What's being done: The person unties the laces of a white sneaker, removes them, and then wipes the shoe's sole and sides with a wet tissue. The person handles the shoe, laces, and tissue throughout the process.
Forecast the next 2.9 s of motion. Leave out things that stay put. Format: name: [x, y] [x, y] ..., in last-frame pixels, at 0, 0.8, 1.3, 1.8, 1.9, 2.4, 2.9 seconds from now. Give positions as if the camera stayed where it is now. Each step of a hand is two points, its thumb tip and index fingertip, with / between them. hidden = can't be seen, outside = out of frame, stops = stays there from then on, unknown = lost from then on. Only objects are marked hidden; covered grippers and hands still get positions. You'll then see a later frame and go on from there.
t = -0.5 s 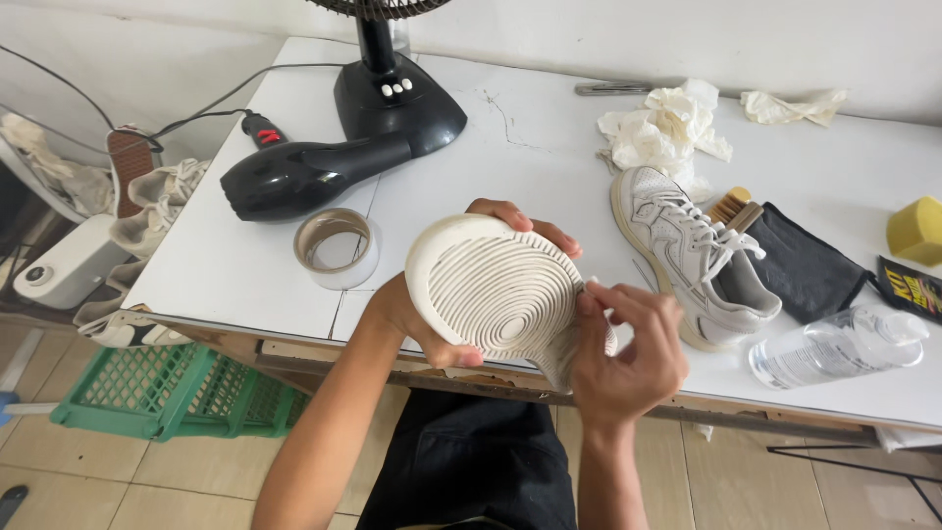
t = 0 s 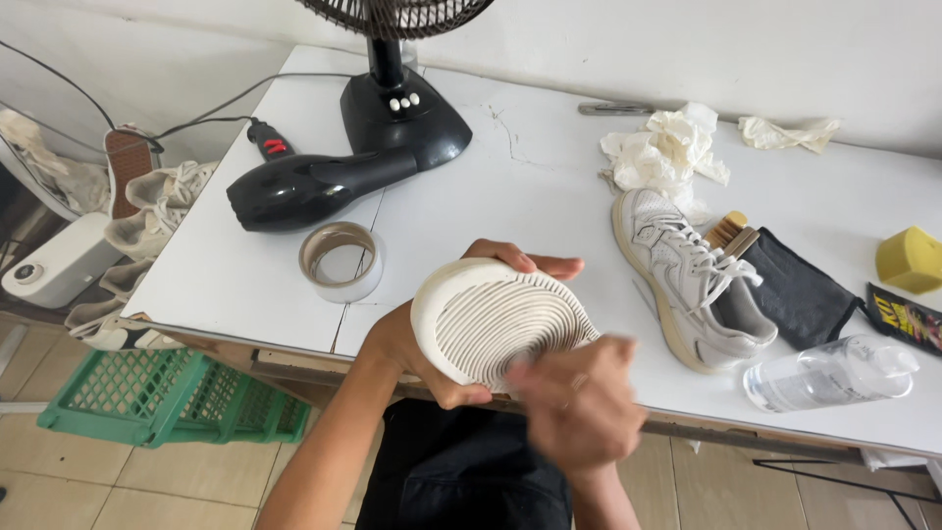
white sneaker with ribbed sole: [497, 324] [511, 359] [521, 343] [503, 334] [498, 339] [504, 337] [518, 364]
left hand: [497, 407]/[530, 282] [468, 488]/[533, 302] [447, 452]/[551, 289] [411, 431]/[543, 281] [412, 439]/[546, 285] [479, 392]/[565, 293] [432, 478]/[570, 312]
right hand: [517, 370]/[525, 381] [588, 339]/[593, 342] [523, 407]/[573, 386] [536, 381]/[524, 399] [583, 325]/[579, 336] [487, 374]/[493, 380] [597, 355]/[603, 362]

